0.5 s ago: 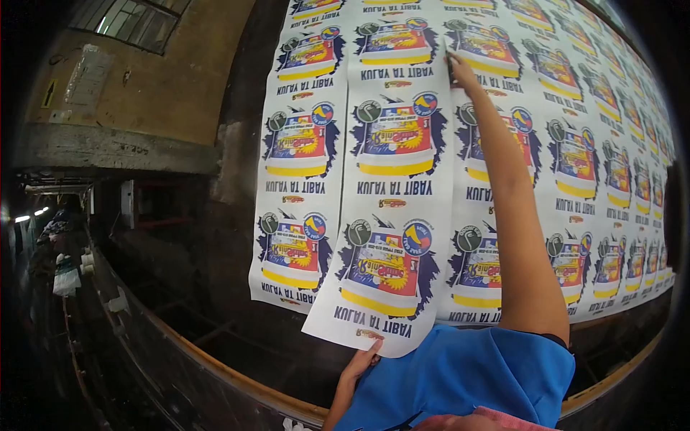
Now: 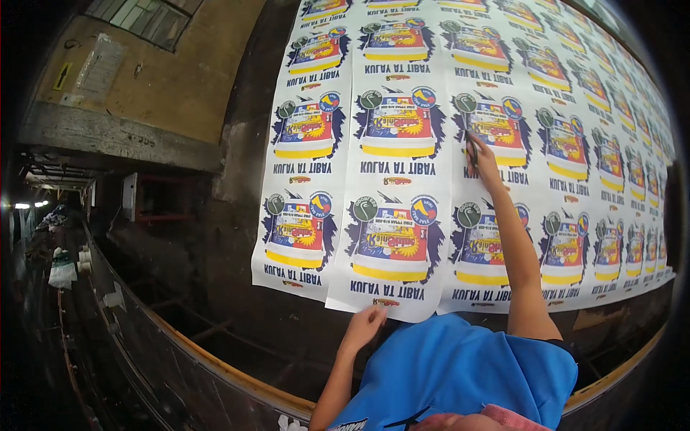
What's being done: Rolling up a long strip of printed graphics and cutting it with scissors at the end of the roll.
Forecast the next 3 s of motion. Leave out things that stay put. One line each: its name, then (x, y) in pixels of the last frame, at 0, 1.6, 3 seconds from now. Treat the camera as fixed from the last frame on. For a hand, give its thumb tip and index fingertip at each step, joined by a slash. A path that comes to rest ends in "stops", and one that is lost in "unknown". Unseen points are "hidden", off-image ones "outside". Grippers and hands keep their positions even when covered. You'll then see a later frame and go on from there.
black-handled scissors: (471, 147) (524, 322) (537, 155)
left hand: (386, 312)/(384, 319) (501, 306)/(520, 293) (509, 308)/(509, 308)
right hand: (469, 147)/(467, 135) (521, 328)/(521, 311) (535, 154)/(535, 145)

